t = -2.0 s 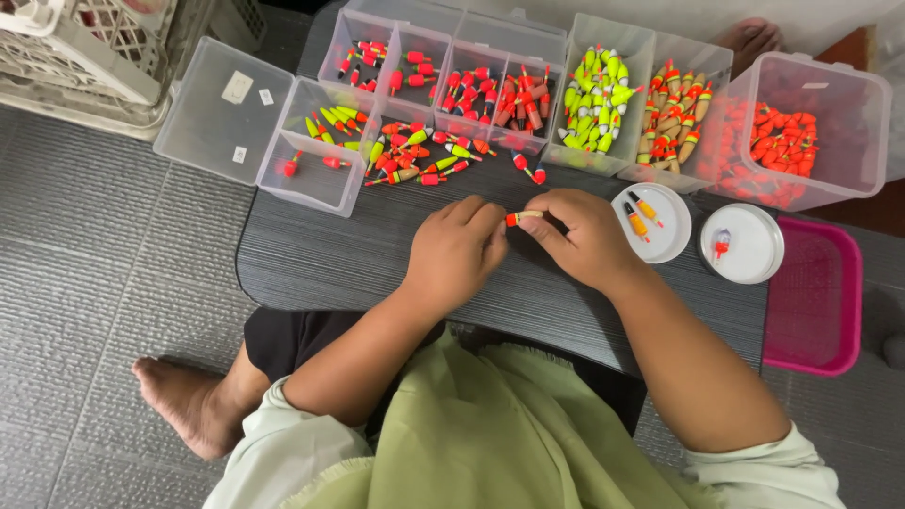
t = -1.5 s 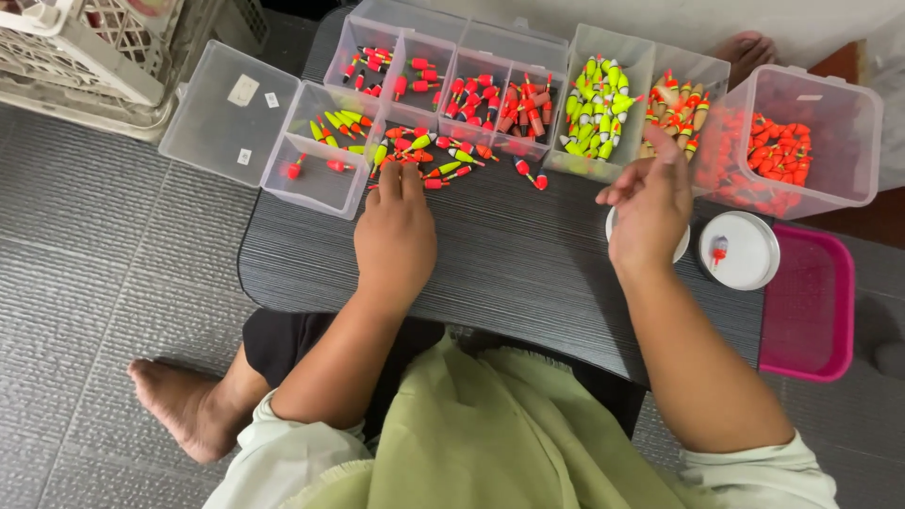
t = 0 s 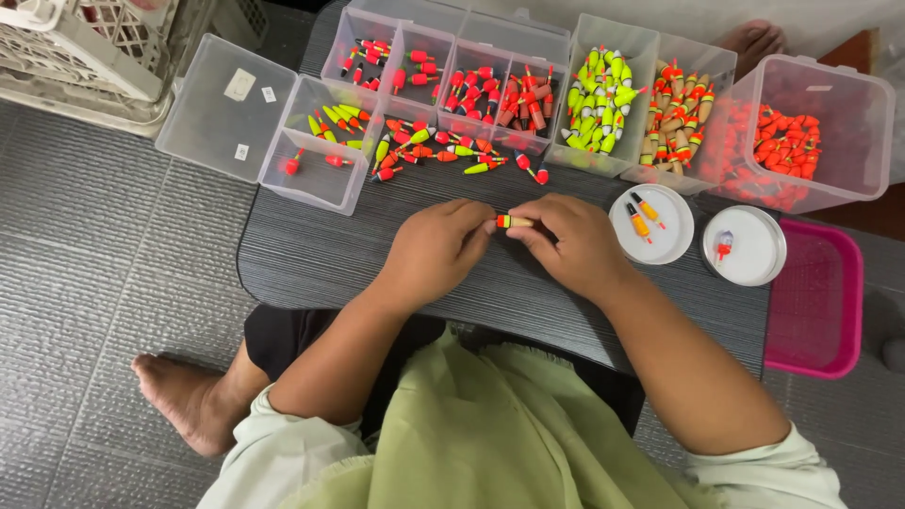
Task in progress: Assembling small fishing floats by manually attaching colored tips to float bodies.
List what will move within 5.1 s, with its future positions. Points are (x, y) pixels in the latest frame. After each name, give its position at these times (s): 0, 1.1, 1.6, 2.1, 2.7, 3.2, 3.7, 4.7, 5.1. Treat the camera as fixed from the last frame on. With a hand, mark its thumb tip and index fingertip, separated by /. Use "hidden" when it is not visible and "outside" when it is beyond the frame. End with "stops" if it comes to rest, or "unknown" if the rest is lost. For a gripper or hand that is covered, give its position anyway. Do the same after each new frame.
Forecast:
left hand: (491, 229)/(493, 222) (492, 227)/(488, 222) (489, 222)/(483, 219) (494, 223)/(484, 226) (491, 221)/(483, 223) (489, 221)/(482, 219) (492, 224)/(481, 227) (472, 233)/(472, 208) (490, 230)/(485, 215)
right hand: (515, 229)/(514, 213) (520, 221)/(522, 225) (514, 227)/(521, 211) (514, 230)/(516, 219) (516, 225)/(514, 231) (514, 237)/(514, 213) (514, 233)/(513, 219) (651, 145)/(700, 106) (514, 232)/(505, 215)

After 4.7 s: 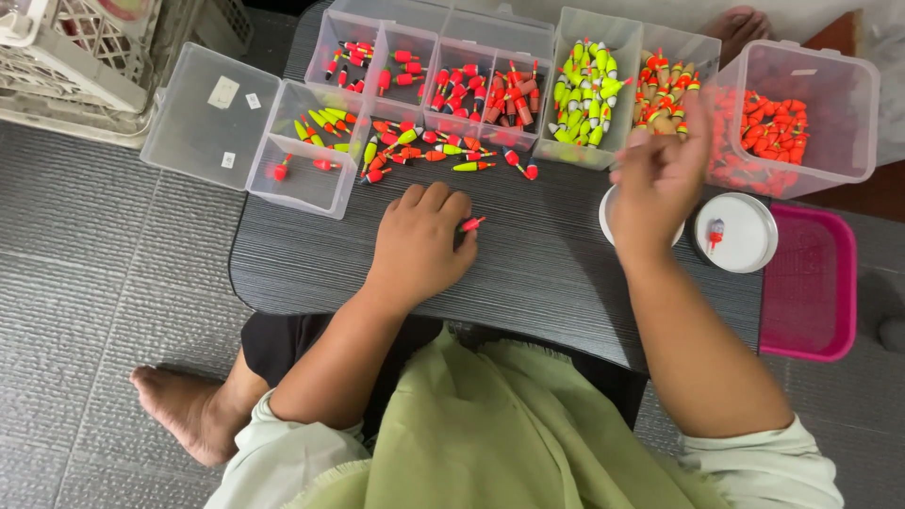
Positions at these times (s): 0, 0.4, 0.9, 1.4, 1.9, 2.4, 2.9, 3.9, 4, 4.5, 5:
red and black float: (470, 225) (484, 222) (488, 226) (488, 228) (488, 226) (491, 224) (491, 225) (491, 221) (489, 219) hidden hidden
slim yellow float with orange tip: (470, 167) (470, 167) (470, 167) (470, 167) (470, 167) (470, 167) (470, 167) (470, 167) (470, 167) (470, 167) (493, 186)
left hand: (464, 232)/(463, 207) (482, 228)/(476, 213) (495, 237)/(489, 213) (496, 239)/(487, 216) (495, 234)/(486, 215) (493, 230)/(486, 215) (489, 228)/(486, 216) (492, 226)/(487, 211) (493, 221)/(487, 206) (465, 169)/(457, 141) (491, 188)/(485, 173)
right hand: (640, 138)/(687, 98) (506, 230)/(497, 212) (511, 226)/(503, 228) (510, 227)/(504, 234) (511, 226)/(504, 234) (513, 225)/(505, 231) (512, 225)/(504, 229) (513, 220)/(504, 223) (513, 220)/(503, 222) (511, 225)/(504, 211) (519, 210)/(516, 183)

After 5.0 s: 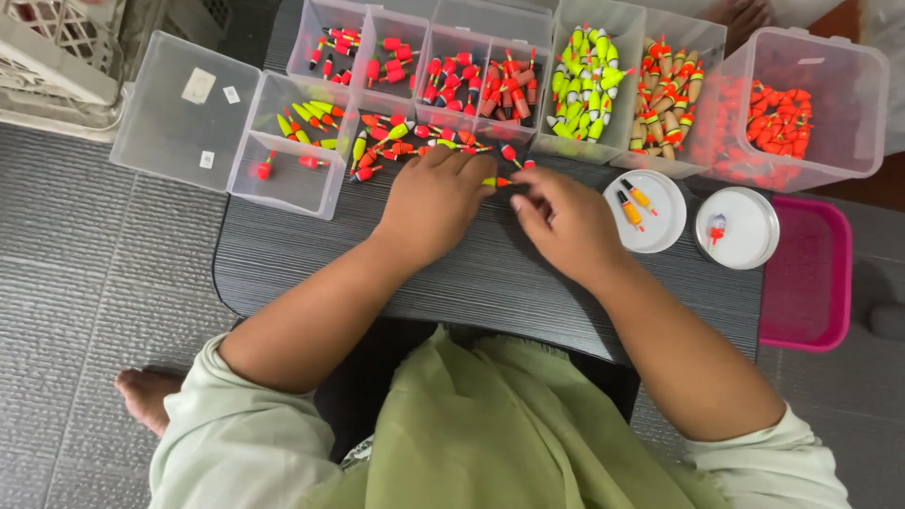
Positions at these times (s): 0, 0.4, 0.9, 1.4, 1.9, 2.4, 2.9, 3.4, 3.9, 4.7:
slim yellow float with orange tip: (492, 181) (504, 194) (509, 193) (514, 188) (514, 188) (513, 188) (511, 192) (502, 174) hidden hidden
left hand: (491, 183)/(485, 168) (507, 197)/(498, 179) (511, 197)/(505, 180) (508, 192)/(507, 177) (510, 190)/(508, 176) (511, 193)/(510, 175) (513, 193)/(512, 178) (497, 173)/(500, 161) (324, 115)/(328, 70) (509, 193)/(496, 217)
right hand: (519, 206)/(516, 178) (525, 194)/(519, 197) (534, 190)/(525, 211) (541, 184)/(527, 204) (542, 184)/(527, 202) (543, 184)/(525, 200) (534, 192)/(523, 209) (532, 187)/(523, 196) (518, 206)/(510, 175) (513, 209)/(515, 201)

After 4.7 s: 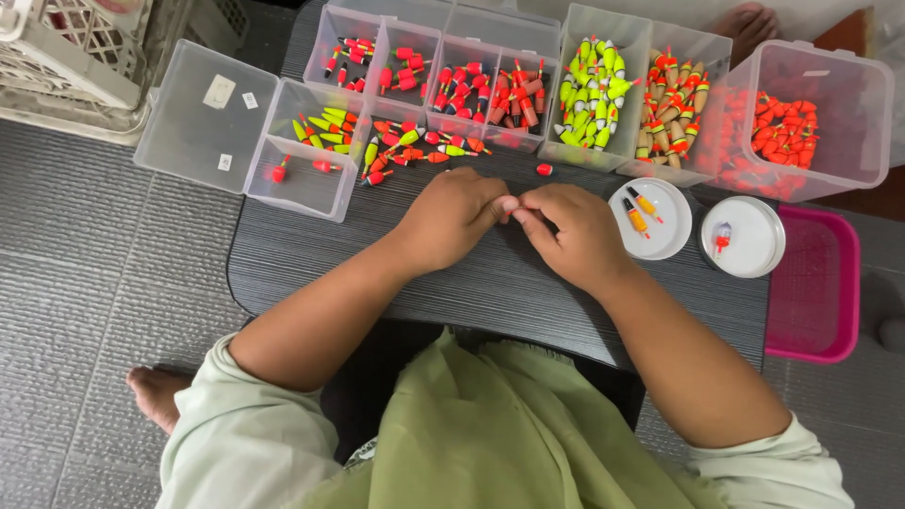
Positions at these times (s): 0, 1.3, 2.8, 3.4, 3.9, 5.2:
slim red and black float: hidden hidden hidden (447, 181) (459, 181) (524, 196)
left hand: (514, 196)/(501, 219) (523, 204)/(518, 181) (523, 200)/(521, 182) (458, 135)/(443, 87) (448, 182)/(441, 178) (515, 201)/(506, 201)
right hand: (519, 211)/(521, 204) (534, 198)/(526, 206) (533, 198)/(526, 202) (532, 204)/(525, 183) (529, 200)/(519, 191) (529, 203)/(532, 194)

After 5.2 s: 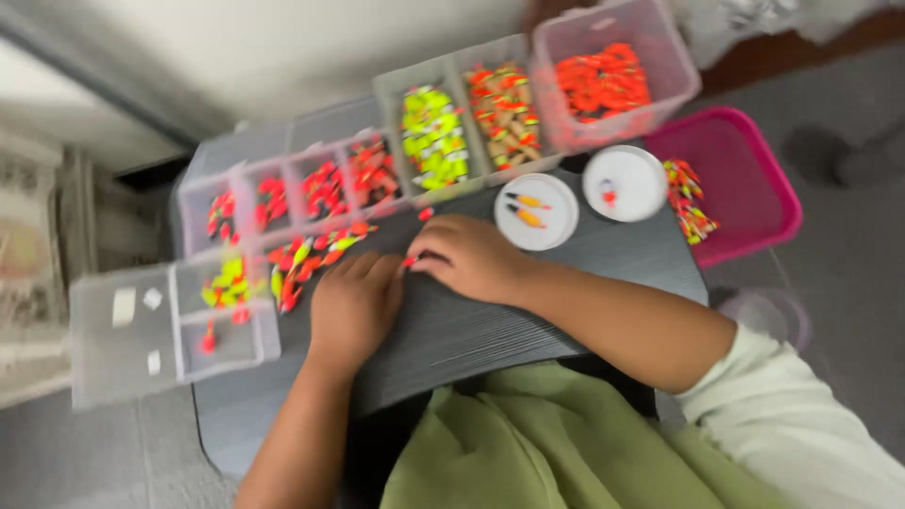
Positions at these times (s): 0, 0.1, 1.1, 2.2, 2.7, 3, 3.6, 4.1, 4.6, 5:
orange float: hidden hidden hidden (310, 264) (310, 264) (310, 264) (310, 264) (394, 276) (400, 271) (403, 270)
left hand: (401, 270)/(397, 272) (400, 273)/(398, 271) (408, 263)/(406, 265) (386, 280)/(384, 273) (385, 278)/(385, 270) (376, 276)/(379, 270) (285, 241)/(258, 219) (395, 280)/(391, 273) (391, 278)/(402, 277) (397, 276)/(402, 271)
right hand: (416, 266)/(416, 258) (417, 266)/(419, 259) (428, 255)/(429, 250) (413, 277)/(415, 269) (406, 272)/(409, 268) (406, 265)/(424, 278) (409, 260)/(427, 275) (412, 290)/(405, 265) (417, 272)/(411, 262) (417, 278)/(413, 256)

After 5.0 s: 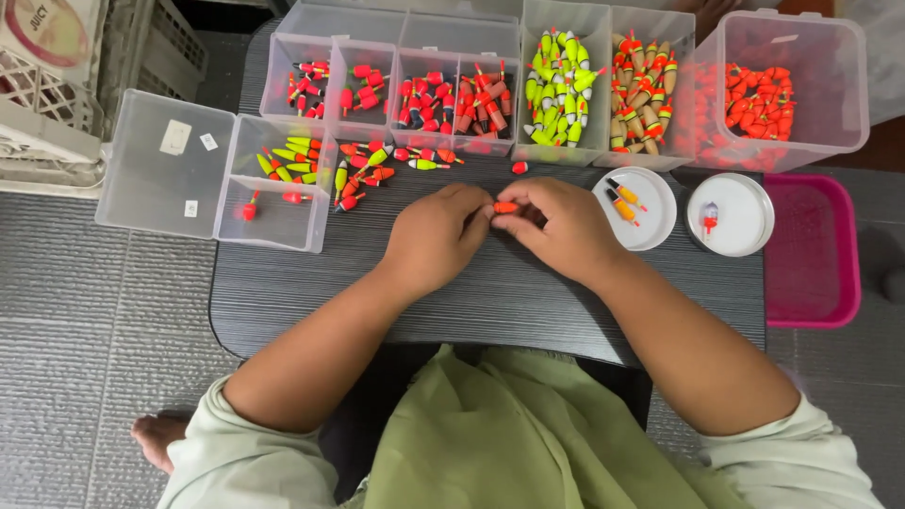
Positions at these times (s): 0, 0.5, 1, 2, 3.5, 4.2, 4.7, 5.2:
orange float: (505, 208) (503, 209) (502, 210) (502, 207) (616, 124) hidden hidden hidden
yellow float with white end: (423, 164) (423, 164) (423, 164) (423, 164) hidden (449, 169) (493, 194) (494, 203)
left hand: (488, 214)/(489, 210) (486, 210)/(488, 208) (485, 211)/(489, 209) (486, 207)/(488, 206) (451, 181)/(440, 164) (437, 184)/(428, 170) (485, 197)/(481, 188) (495, 205)/(487, 196)
right hand: (502, 222)/(506, 198) (504, 215)/(503, 197) (506, 210)/(507, 205) (504, 215)/(504, 195) (623, 135)/(611, 144) (522, 190)/(513, 162) (515, 196)/(508, 194) (515, 206)/(512, 222)

